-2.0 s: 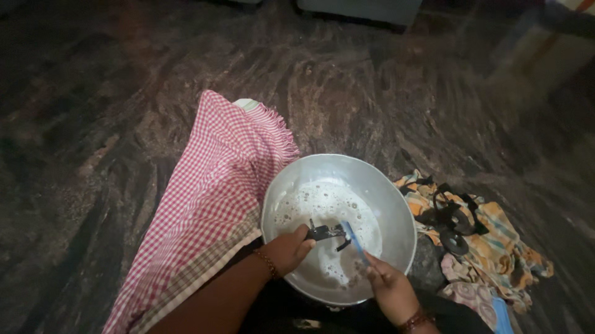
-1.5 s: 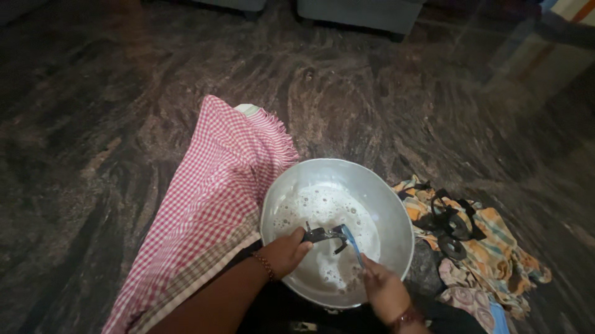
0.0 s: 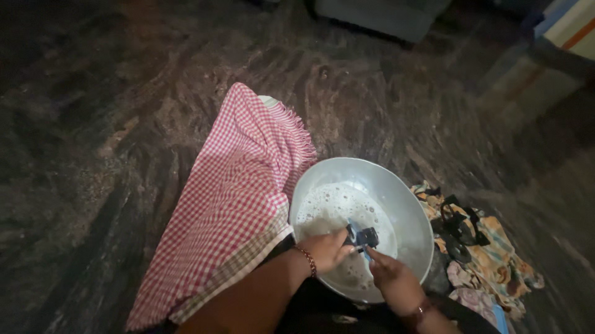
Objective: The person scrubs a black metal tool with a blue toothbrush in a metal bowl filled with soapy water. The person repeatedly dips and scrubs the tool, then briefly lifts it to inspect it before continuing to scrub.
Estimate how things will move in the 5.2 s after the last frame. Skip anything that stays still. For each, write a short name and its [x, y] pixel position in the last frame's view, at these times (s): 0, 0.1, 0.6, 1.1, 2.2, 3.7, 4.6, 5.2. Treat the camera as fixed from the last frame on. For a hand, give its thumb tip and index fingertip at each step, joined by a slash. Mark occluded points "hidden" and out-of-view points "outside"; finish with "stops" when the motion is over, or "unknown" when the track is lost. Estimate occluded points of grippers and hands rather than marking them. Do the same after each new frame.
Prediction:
blue toothbrush: [361, 244] [358, 241] [363, 240] [361, 244] [365, 242] [369, 257] [379, 247] [371, 247]
right hand: [372, 268]/[367, 256] [369, 265]/[366, 253] [384, 279]/[376, 255] [385, 277]/[375, 255] [382, 276]/[373, 250] [385, 289]/[380, 267] [389, 278]/[385, 259] [385, 285]/[379, 258]

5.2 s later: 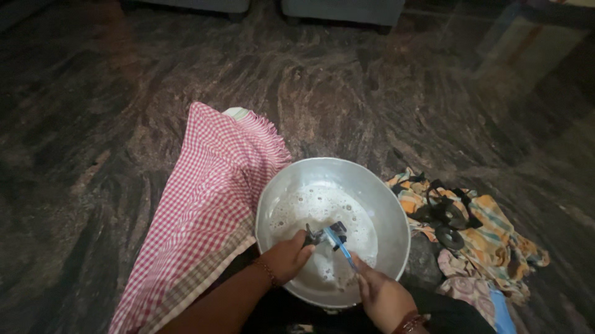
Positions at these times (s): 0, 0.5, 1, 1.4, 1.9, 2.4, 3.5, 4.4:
black metal stove pan support: [324, 236] [325, 253] [307, 249] [307, 247] [305, 247] [305, 247] [309, 222] [306, 226]
blue toothbrush: [341, 247] [348, 267] [337, 273] [332, 269] [333, 272] [330, 275] [314, 233] [332, 234]
left hand: [310, 248]/[303, 243] [315, 267]/[309, 259] [310, 286]/[306, 273] [314, 283]/[308, 271] [312, 283]/[309, 272] [310, 278]/[307, 273] [306, 238]/[304, 229] [307, 239]/[303, 232]
right hand: [358, 285]/[350, 257] [370, 299]/[365, 277] [373, 306]/[356, 280] [365, 300]/[349, 275] [363, 301]/[348, 280] [356, 298]/[341, 278] [340, 266]/[327, 240] [348, 268]/[344, 245]

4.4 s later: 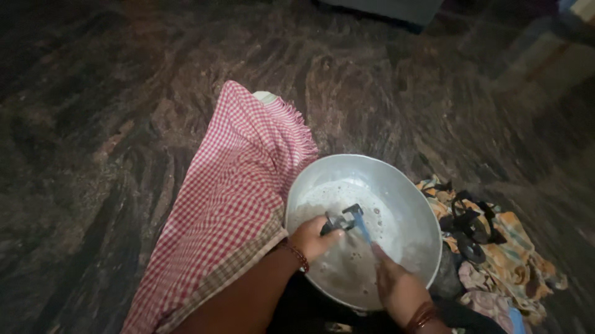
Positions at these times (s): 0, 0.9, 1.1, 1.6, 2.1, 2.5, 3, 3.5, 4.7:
black metal stove pan support: [340, 221] [342, 215] [342, 215] [342, 212] [352, 227] [360, 213] [338, 199] [339, 208] [363, 229]
blue toothbrush: [364, 232] [357, 234] [363, 233] [356, 230] [419, 215] [406, 214] [396, 239] [400, 245] [408, 235]
left hand: [342, 234]/[335, 227] [338, 225]/[326, 234] [337, 222]/[323, 233] [334, 220]/[321, 231] [339, 243]/[335, 231] [334, 257]/[342, 238] [322, 216]/[325, 203] [327, 224]/[327, 208] [348, 246]/[342, 248]
right hand: [379, 268]/[375, 244] [377, 271]/[371, 245] [375, 266]/[372, 239] [373, 269]/[368, 243] [422, 240]/[425, 223] [413, 241]/[412, 227] [407, 256]/[404, 251] [412, 267]/[404, 259] [421, 261]/[420, 250]

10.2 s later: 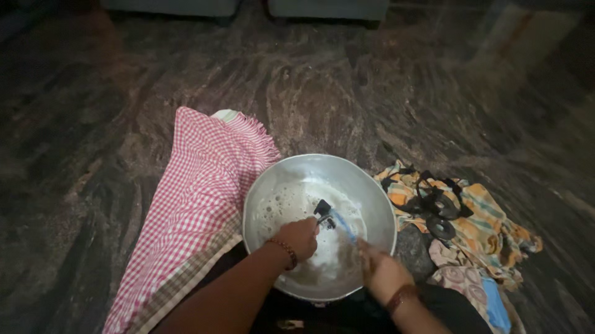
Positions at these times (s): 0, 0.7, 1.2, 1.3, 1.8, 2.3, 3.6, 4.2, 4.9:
black metal stove pan support: [324, 214] [327, 256] [300, 232] [304, 230] [298, 226] [312, 224] [307, 224] [309, 223] [313, 218]
blue toothbrush: [345, 227] [367, 224] hidden hidden hidden [328, 227] [328, 230] [330, 229] [319, 236]
left hand: [314, 235]/[312, 233] [312, 281]/[312, 277] [302, 271]/[305, 255] [293, 264]/[293, 253] [304, 253]/[299, 250] [309, 243]/[300, 228] [300, 244]/[291, 233] stops
right hand: [360, 258]/[353, 240] [381, 241]/[378, 235] [370, 252]/[369, 248] [364, 261]/[364, 256] [370, 259]/[371, 254] [353, 260]/[346, 237] [347, 260]/[345, 250] [353, 262]/[342, 243] [345, 268]/[335, 249]

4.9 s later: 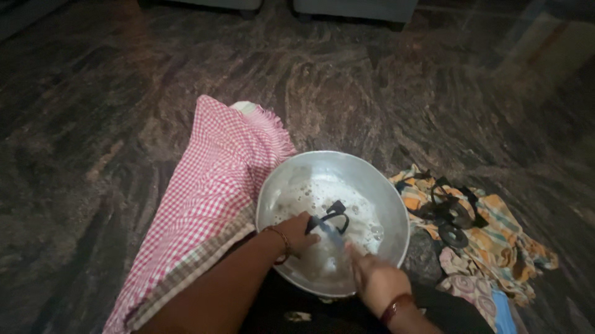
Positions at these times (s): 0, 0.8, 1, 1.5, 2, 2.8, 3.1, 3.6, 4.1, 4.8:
blue toothbrush: [334, 236] [331, 239] [354, 228] [337, 236] [339, 235] [361, 228] [353, 227] [334, 234] [352, 228] [344, 233]
left hand: [318, 242]/[309, 228] [319, 241]/[308, 229] [320, 242]/[309, 229] [319, 240]/[308, 229] [318, 239]/[308, 227] [325, 218]/[321, 219] [320, 226]/[315, 226] stops
right hand: [357, 270]/[349, 250] [358, 271]/[349, 248] [367, 262]/[362, 244] [360, 266]/[354, 246] [360, 270]/[352, 247] [375, 261]/[372, 239] [367, 264]/[360, 242] [361, 267]/[352, 244] [368, 267]/[361, 246] [366, 266]/[357, 244]

